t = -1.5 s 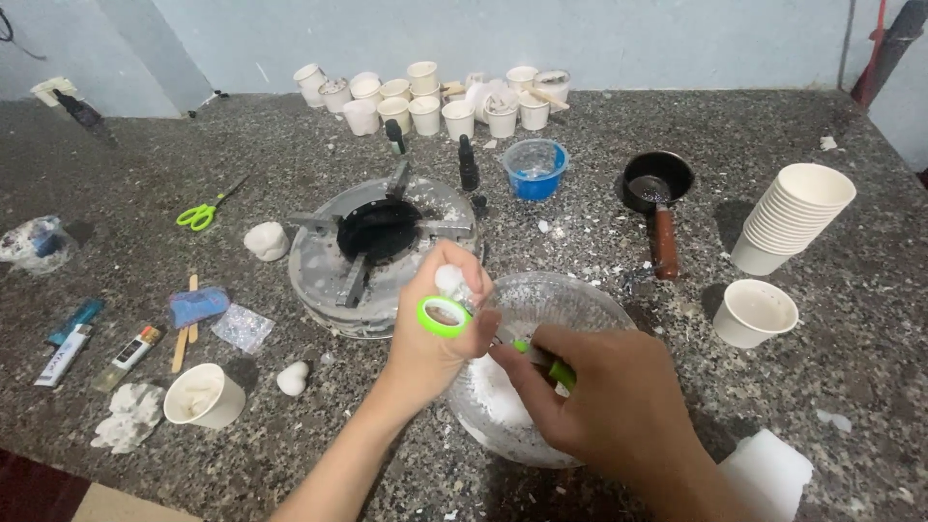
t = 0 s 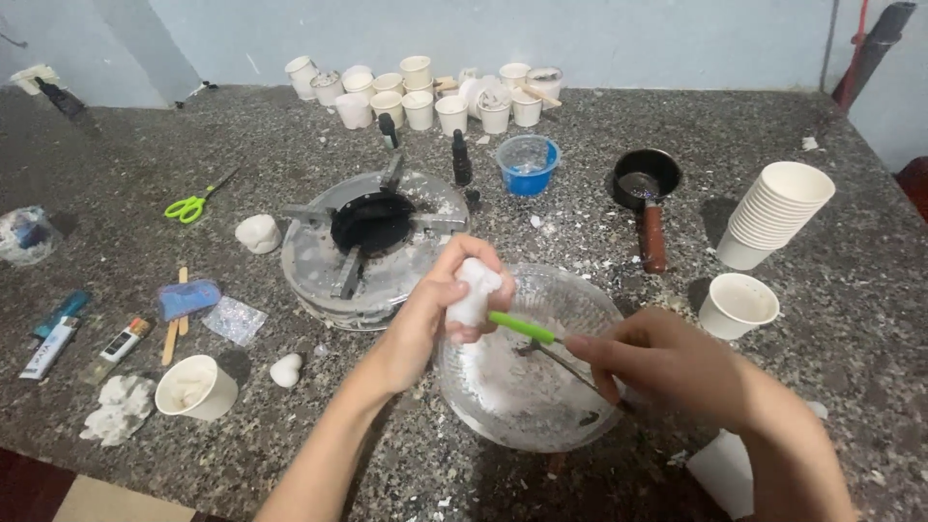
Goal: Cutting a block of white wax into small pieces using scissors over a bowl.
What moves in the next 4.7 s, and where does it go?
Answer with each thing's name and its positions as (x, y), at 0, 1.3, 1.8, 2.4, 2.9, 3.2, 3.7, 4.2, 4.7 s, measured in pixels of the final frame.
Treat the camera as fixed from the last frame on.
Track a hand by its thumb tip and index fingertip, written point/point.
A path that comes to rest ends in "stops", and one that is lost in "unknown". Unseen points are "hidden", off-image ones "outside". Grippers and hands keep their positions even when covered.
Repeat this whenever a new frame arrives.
green-handled scissors: (566, 348) (561, 318) (558, 313) (524, 260) (518, 238) (498, 234) (525, 226) (519, 262) (502, 276)
white wax chunk: (471, 293) (494, 262) (475, 274) (438, 245) (438, 248) (463, 257) (464, 250) (454, 238) (439, 229)
left hand: (472, 287)/(496, 279) (481, 255)/(519, 220) (515, 286)/(527, 255) (461, 237)/(480, 213) (487, 271)/(468, 202) (486, 281)/(491, 219) (454, 259)/(494, 219) (458, 251)/(466, 217) (441, 246)/(451, 203)
right hand: (563, 344)/(621, 407) (546, 335)/(576, 343) (540, 316)/(582, 324) (584, 271)/(592, 271) (529, 311)/(547, 285) (492, 329)/(517, 275) (531, 304)/(536, 268) (520, 321)/(544, 302) (518, 339)/(542, 301)

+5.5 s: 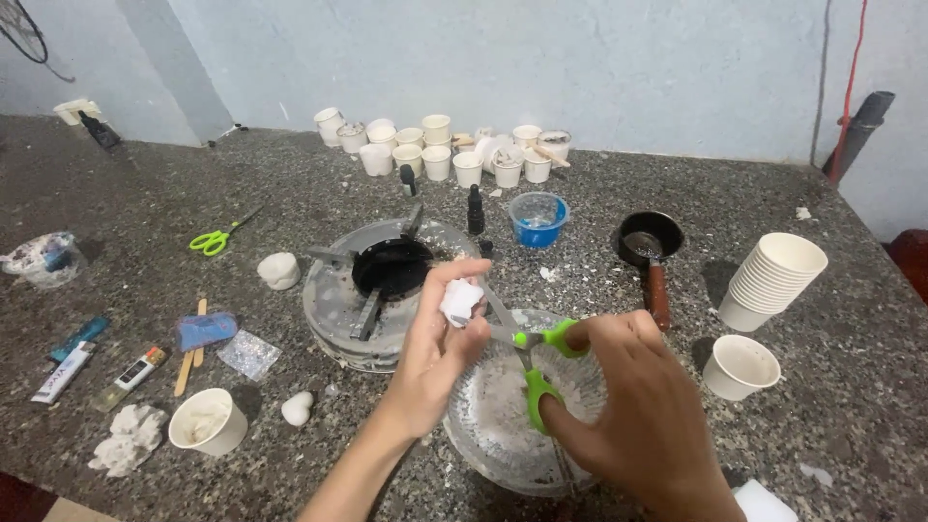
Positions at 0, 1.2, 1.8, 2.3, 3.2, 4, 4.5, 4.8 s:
green-handled scissors: (522, 341) (534, 346) (530, 344) (542, 341) (536, 344) (535, 349) stops
white wax chunk: (461, 302) (471, 316) (461, 319) (473, 321) (478, 312) (473, 316) (469, 320) (465, 324)
left hand: (484, 325)/(491, 267) (491, 334)/(503, 301) (481, 327)/(490, 303) (504, 331)/(507, 310) (496, 328)/(508, 291) (495, 331)/(507, 306) (495, 325)/(503, 314) (497, 325)/(499, 317)
right hand: (541, 396)/(564, 353) (566, 394)/(582, 345) (569, 389)/(586, 354) (578, 387)/(583, 332) (557, 399)/(577, 353) (566, 399)/(588, 370) stops

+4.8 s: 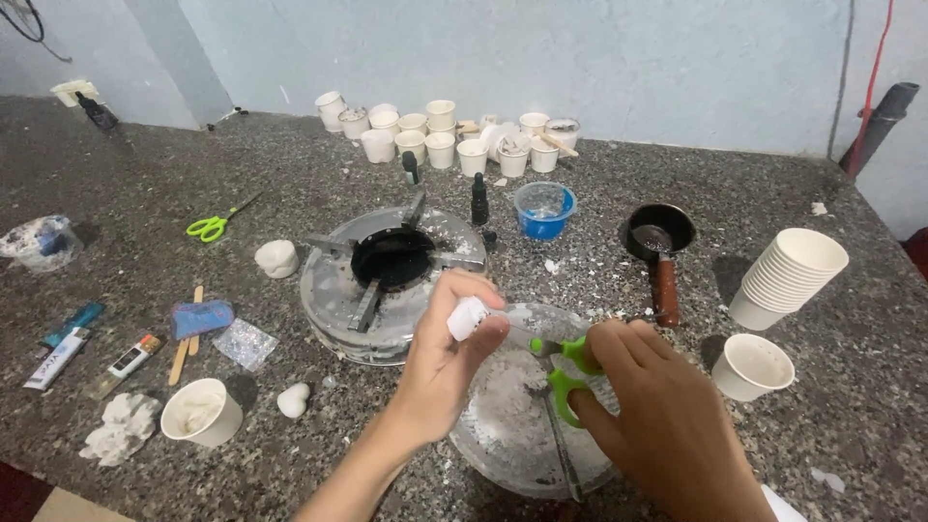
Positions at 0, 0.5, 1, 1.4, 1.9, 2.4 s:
white wax chunk: (467, 318) (476, 315) (492, 314) (489, 316) (484, 320) (479, 323)
right hand: (575, 392)/(592, 373) (581, 400)/(596, 367) (576, 411)/(597, 363) (576, 406)/(593, 357) (579, 399)/(597, 362) (583, 400)/(598, 368)

